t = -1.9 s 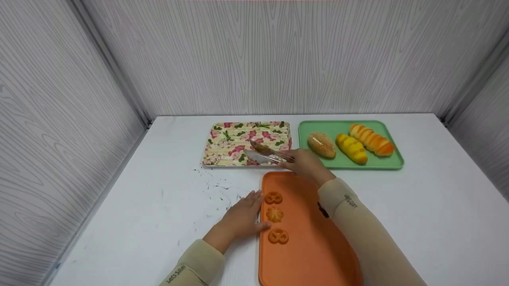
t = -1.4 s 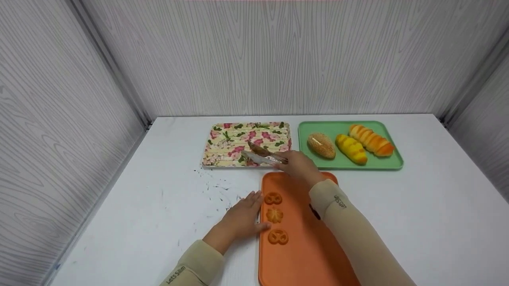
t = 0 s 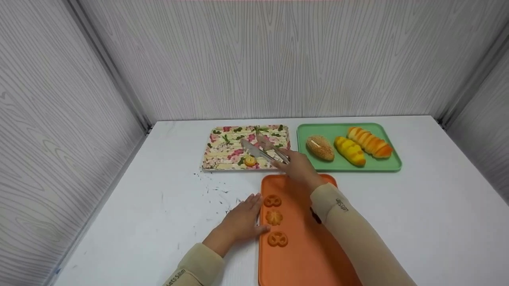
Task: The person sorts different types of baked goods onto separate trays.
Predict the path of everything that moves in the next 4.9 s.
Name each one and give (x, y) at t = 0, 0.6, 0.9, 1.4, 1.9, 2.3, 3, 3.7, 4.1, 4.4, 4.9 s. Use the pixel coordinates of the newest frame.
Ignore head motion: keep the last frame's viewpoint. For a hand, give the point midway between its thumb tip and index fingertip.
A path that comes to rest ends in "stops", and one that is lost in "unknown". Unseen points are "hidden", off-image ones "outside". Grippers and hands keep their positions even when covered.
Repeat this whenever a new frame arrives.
metal tongs: (270, 153) (268, 149) (271, 154) (283, 169) (289, 184) (292, 192) (295, 197) (295, 197) (295, 193) (295, 185) (288, 169)
pretzel-shaped cookie: (272, 201) (272, 201) (272, 201) (272, 201) (272, 201) (272, 201) (272, 201) (272, 201) (273, 198) (273, 189) (267, 170)
right hand: (270, 151) (272, 150) (277, 155) (286, 169) (294, 186) (298, 192) (303, 199) (301, 196) (303, 195) (303, 189) (292, 168)

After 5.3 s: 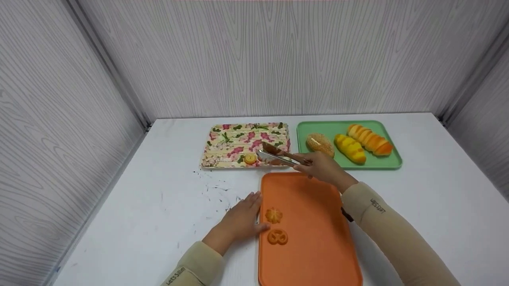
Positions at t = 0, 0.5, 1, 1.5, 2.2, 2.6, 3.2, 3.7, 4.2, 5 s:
metal tongs: (284, 157) (285, 156) (285, 155) (288, 154) (296, 169) (298, 183) (300, 200) (299, 208) (299, 210) (299, 206)
right hand: (288, 158) (286, 156) (287, 155) (291, 155) (299, 169) (303, 183) (306, 198) (306, 204) stops

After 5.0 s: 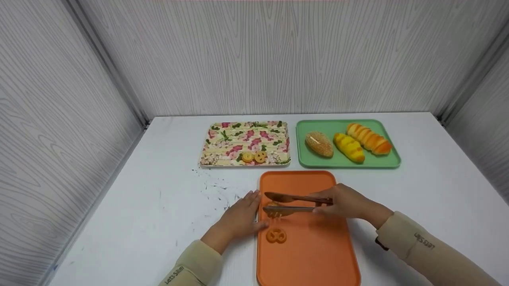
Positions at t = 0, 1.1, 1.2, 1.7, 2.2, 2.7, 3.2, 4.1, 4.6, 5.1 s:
metal tongs: (298, 204) (298, 191) (299, 190) (301, 178) (301, 163) (302, 154) (297, 153) (295, 152) (294, 151) (301, 165)
flower-shaped cookie: (274, 211) (273, 199) (274, 198) (277, 183) (281, 166) (283, 157) (279, 158) stops
right hand: (306, 202) (307, 193) (307, 193) (307, 177) (307, 164) (307, 155) (301, 155) (298, 154) (300, 155) (306, 166)

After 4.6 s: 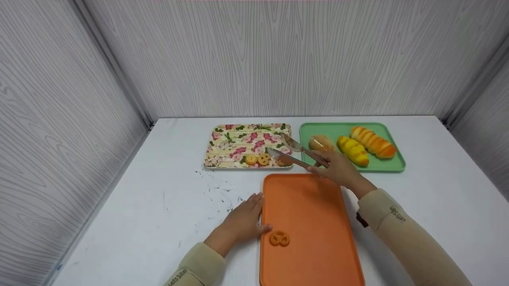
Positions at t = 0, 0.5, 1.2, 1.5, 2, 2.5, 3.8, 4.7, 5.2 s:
metal tongs: (298, 154) (305, 168) (307, 197) (309, 206) (311, 222) (310, 232) (306, 232) stops
right hand: (304, 157) (310, 169) (313, 196) (316, 204) (320, 220) (319, 228) (316, 229) (313, 229) (313, 231)

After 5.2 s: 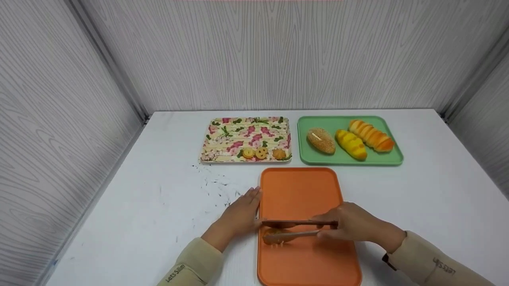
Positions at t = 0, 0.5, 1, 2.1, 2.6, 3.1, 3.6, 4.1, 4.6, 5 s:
metal tongs: (301, 228) (305, 216) (304, 194) (295, 149) (294, 143) (292, 141) (292, 142) (297, 135) (317, 129) (339, 126)
pretzel-shaped cookie: (274, 235) (275, 225) (275, 203) (274, 148) (275, 142) stops
right hand: (311, 225) (315, 213) (313, 194) (300, 153) (298, 146) (294, 146) (294, 145) (300, 142) (319, 133) (340, 131)

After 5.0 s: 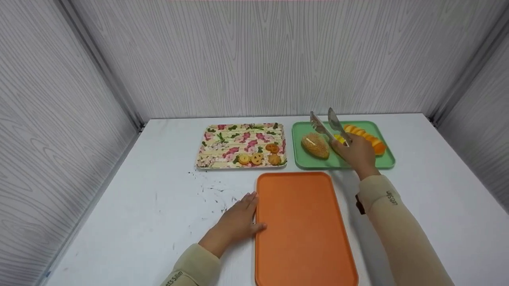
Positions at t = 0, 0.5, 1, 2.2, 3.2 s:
metal tongs: (332, 131) (358, 133) (381, 138) (415, 158) (412, 164)
right hand: (333, 136) (358, 137) (381, 143) (410, 165) (409, 165)

